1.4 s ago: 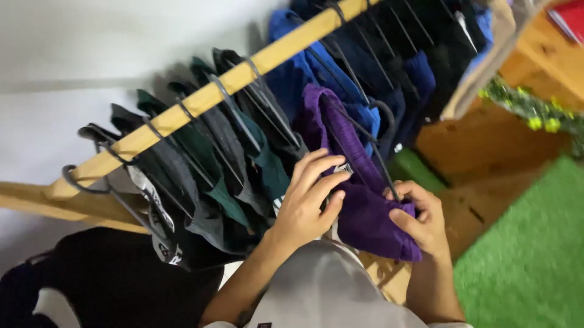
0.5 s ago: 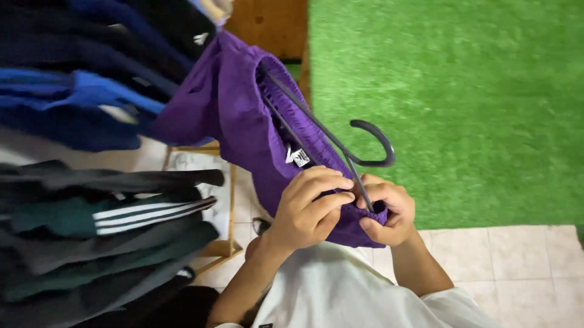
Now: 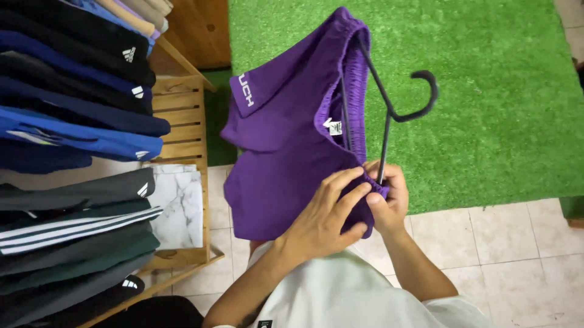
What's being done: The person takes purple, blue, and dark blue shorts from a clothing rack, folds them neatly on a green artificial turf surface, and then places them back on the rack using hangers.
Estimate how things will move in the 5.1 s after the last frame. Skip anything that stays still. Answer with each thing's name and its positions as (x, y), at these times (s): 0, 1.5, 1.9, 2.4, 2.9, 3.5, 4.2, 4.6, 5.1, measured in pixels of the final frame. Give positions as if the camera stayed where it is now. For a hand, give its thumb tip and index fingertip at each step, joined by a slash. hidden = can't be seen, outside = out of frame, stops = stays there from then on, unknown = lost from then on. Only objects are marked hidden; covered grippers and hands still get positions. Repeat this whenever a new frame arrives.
purple shorts: (292, 137) (437, 123) (423, 129) (419, 128) (412, 130) (427, 124) (465, 104) (453, 128) (415, 148)
black plastic hanger: (374, 114) (509, 116) (570, 91) (516, 140) (523, 139) stops
left hand: (364, 220)/(371, 185) (411, 151)/(415, 138) (394, 145)/(392, 131) (390, 142)/(387, 126) (425, 153)/(426, 133) (384, 138)/(365, 133) (497, 113)/(503, 88) (501, 119)/(498, 100) (447, 136)/(414, 97)
right hand: (374, 196)/(373, 179) (545, 128)/(541, 130) outside (508, 160)/(508, 137) (438, 159)/(421, 140) (510, 114)/(492, 110) (442, 131)/(461, 109) (443, 151)/(451, 132) (465, 168)/(461, 156)

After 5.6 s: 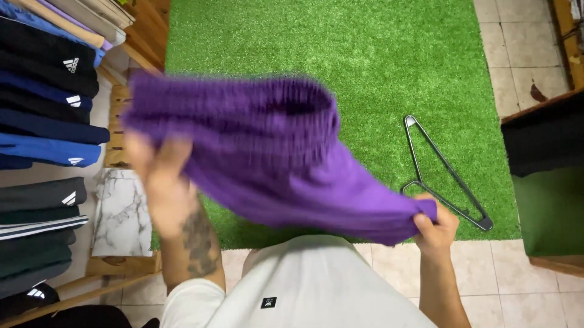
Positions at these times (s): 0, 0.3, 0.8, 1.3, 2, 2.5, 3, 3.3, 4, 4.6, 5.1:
purple shorts: (274, 159) (320, 135) (316, 141) (316, 146) (308, 143) (307, 141) (305, 166) (306, 171) (310, 144) stops
left hand: (199, 84)/(193, 61) (263, 42)/(239, 34) (287, 182)/(277, 173) (282, 192)/(279, 184) (268, 203)/(266, 170) (272, 194)/(293, 187) (283, 235)/(296, 227) (289, 227)/(295, 218) (280, 116)/(277, 104) (302, 131)/(299, 110) (309, 132)/(306, 108)
right hand: (417, 217)/(412, 213) (384, 166)/(388, 155) (363, 191)/(374, 166) (363, 198)/(377, 163) (369, 202)/(352, 183) (346, 204)/(333, 184) (353, 226)/(342, 216) (349, 223)/(346, 228) (343, 124)/(341, 117) (325, 125)/(330, 103) (310, 133)/(315, 108)

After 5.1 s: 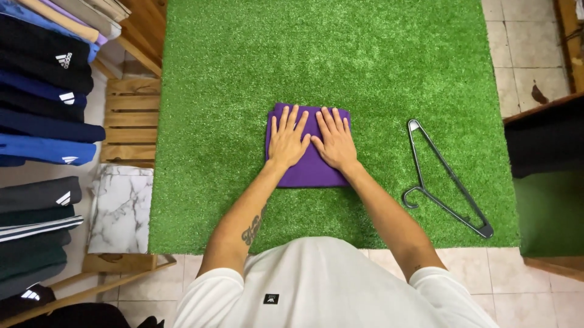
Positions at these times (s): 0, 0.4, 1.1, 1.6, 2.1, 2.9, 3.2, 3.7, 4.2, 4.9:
purple shorts: (309, 148) (308, 149) (292, 169) (234, 177) (230, 177) (227, 184) stops
left hand: (310, 137)/(307, 113) (293, 146)/(281, 122) (270, 170)/(270, 166) (197, 197)/(187, 187) (230, 184)/(215, 163) (248, 271)/(240, 263) (219, 280)/(217, 285) (140, 326)/(144, 324) (92, 323)/(97, 310) outside
right hand: (311, 138)/(316, 113) (323, 145)/(338, 120) (326, 168)/(324, 153) (281, 180)/(279, 153) (233, 173)/(230, 148) (240, 284)/(223, 283) (193, 302)/(187, 299) outside outside outside

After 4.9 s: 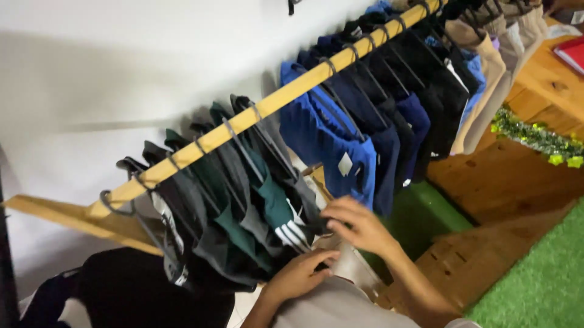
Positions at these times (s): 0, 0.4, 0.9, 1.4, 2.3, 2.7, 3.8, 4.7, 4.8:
blue shorts: (328, 141) (328, 141) (331, 146) (340, 166) outside outside outside outside outside
black plastic hanger: (336, 109) (336, 109) (336, 105) (346, 132) outside outside outside outside outside
left hand: (331, 273)/(340, 254) (343, 246)/(352, 233) (348, 239)/(359, 226) (346, 260)/(357, 246) (304, 314)/(299, 278) outside outside outside outside
right hand: (330, 223)/(321, 214) (349, 143)/(352, 120) (345, 136)/(343, 135) (360, 174)/(358, 171) outside outside outside outside outside

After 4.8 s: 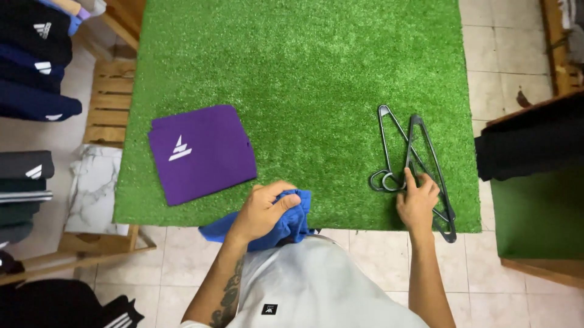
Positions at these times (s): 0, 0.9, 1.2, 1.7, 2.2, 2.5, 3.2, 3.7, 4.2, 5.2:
blue shorts: (274, 223) (314, 190) (312, 198) (304, 225) (305, 188) (315, 179) (291, 168) (281, 150) (304, 130) (315, 116)
black plastic hanger: (426, 175) (417, 163) stops
left hand: (296, 195)/(298, 196) (262, 166)/(256, 127) (241, 182)/(240, 155) (328, 201)/(341, 183) (330, 161)/(327, 146) (329, 165)/(327, 142) (261, 163)/(255, 138) (207, 165)/(198, 149) (245, 16)/outside (273, 162)/(269, 166)
right hand: (400, 195)/(404, 170) (393, 183)/(405, 156) (420, 189)/(421, 175) (385, 201)/(366, 183) (372, 183)/(359, 190) (339, 201)/(320, 209) (368, 197)/(341, 182) (410, 193)/(412, 185) (392, 170)/(397, 158) (375, 161)/(376, 159)

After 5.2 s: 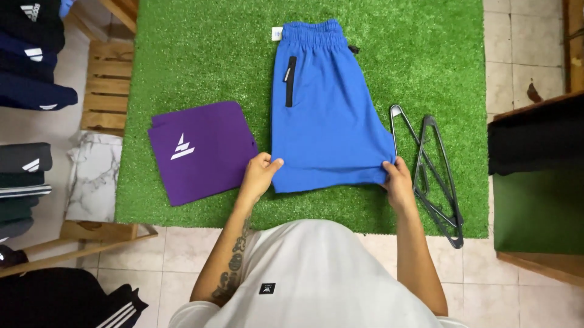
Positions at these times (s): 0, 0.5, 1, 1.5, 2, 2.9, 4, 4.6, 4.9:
blue shorts: (324, 114) (323, 116) (314, 113) (315, 111) (313, 114) (318, 133) (316, 124) (312, 123) (309, 123)
left hand: (279, 162)/(275, 164) (287, 171)/(273, 159) (280, 168)/(270, 160) (265, 178)/(284, 164) (272, 171)/(292, 170) (284, 108)/(289, 98) (288, 99)/(288, 77) (310, 108)/(299, 83) (295, 131)/(275, 107)
right hand: (385, 162)/(385, 160) (374, 172)/(389, 151) (334, 181)/(338, 156) (357, 181)/(341, 159) (340, 184)/(328, 163) (371, 102)/(347, 109) (357, 101)/(362, 91) (317, 111)/(325, 86) (327, 126)/(346, 103)

